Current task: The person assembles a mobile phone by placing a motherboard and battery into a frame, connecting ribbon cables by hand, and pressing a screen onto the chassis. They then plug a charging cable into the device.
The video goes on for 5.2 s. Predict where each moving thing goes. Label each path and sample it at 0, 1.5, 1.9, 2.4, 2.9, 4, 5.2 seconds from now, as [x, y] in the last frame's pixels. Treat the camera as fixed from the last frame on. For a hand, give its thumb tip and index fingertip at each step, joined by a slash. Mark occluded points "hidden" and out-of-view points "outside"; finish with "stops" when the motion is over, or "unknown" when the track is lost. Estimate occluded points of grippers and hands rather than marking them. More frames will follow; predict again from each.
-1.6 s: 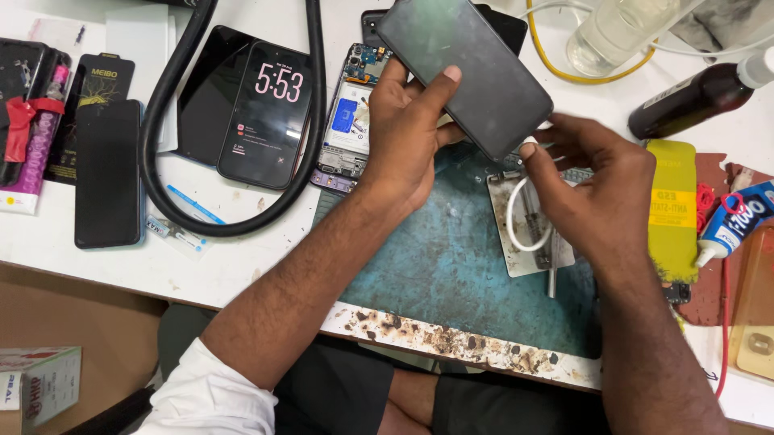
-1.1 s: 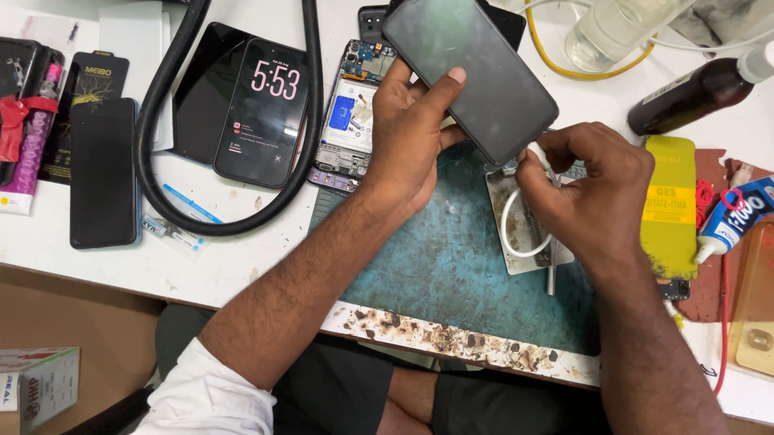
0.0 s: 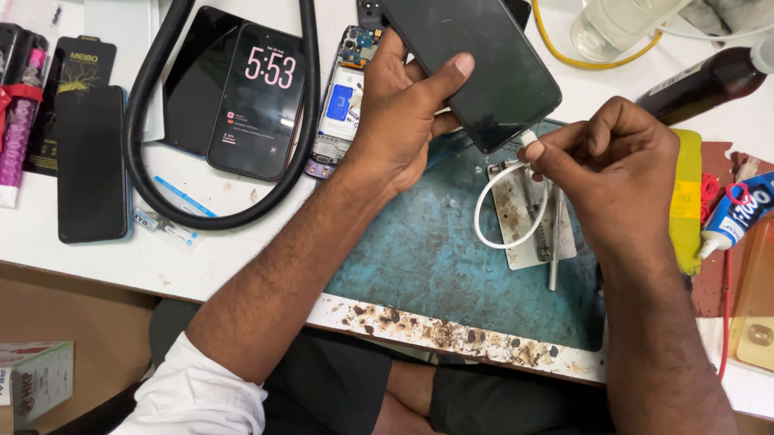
black smartphone with dark screen: [474, 60] [521, 143] [491, 210] [449, 265] [456, 270] [467, 240] [523, 258]
white charging cable: [479, 224] [407, 265] [343, 195] [356, 145] stops
left hand: [465, 65]/[447, 33] [504, 77]/[536, 94] [536, 172]/[532, 175] [502, 282]/[485, 259] [490, 282]/[491, 255] [543, 226]/[541, 201] [711, 168]/[641, 66]
right hand: [538, 146]/[593, 158] [593, 100]/[564, 133] [678, 71]/[603, 99] [545, 215]/[574, 217] [535, 203]/[555, 198] [656, 132]/[646, 120] [711, 160]/[650, 61]

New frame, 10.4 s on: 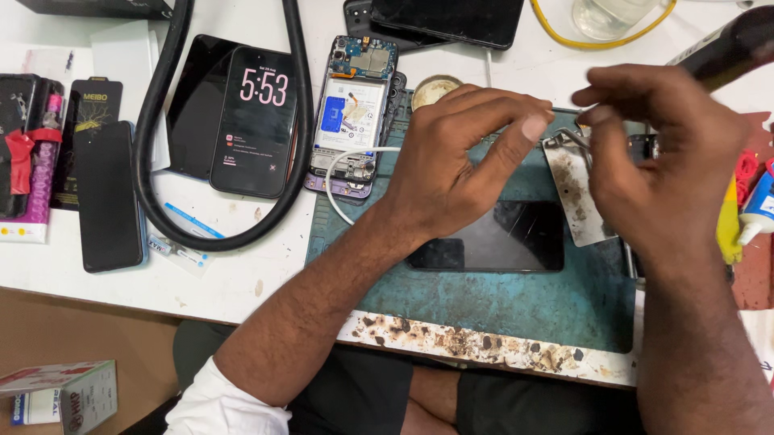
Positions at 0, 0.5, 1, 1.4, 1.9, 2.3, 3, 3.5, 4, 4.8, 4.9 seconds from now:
left hand: [535, 125]/[544, 119] [508, 99]/[517, 105] [506, 99]/[516, 105] [513, 92]/[516, 107] [525, 117]/[522, 102] [542, 148]/[550, 122] [518, 126]/[517, 115] [512, 138]/[522, 132] [480, 124]/[524, 109] [504, 126]/[519, 105] [504, 126]/[518, 106]
right hand: [603, 114]/[595, 93] [553, 154]/[533, 138] [543, 159]/[534, 142] [532, 147]/[543, 138] [561, 122]/[566, 120] [567, 130]/[555, 140] [605, 98]/[578, 121] [585, 124]/[573, 104] [592, 96]/[577, 121] [589, 146]/[587, 129] [590, 142]/[589, 128]

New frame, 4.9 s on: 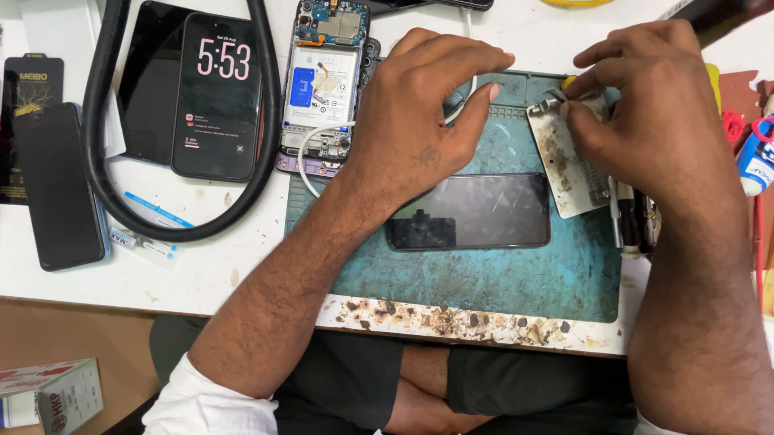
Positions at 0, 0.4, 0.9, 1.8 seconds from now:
curved metal tweezers: [558, 98] [610, 25] [586, 70] [548, 76]
right hand: [578, 105]/[577, 89] [632, 58]/[627, 48] [612, 82]/[587, 66] [596, 87]/[561, 81]

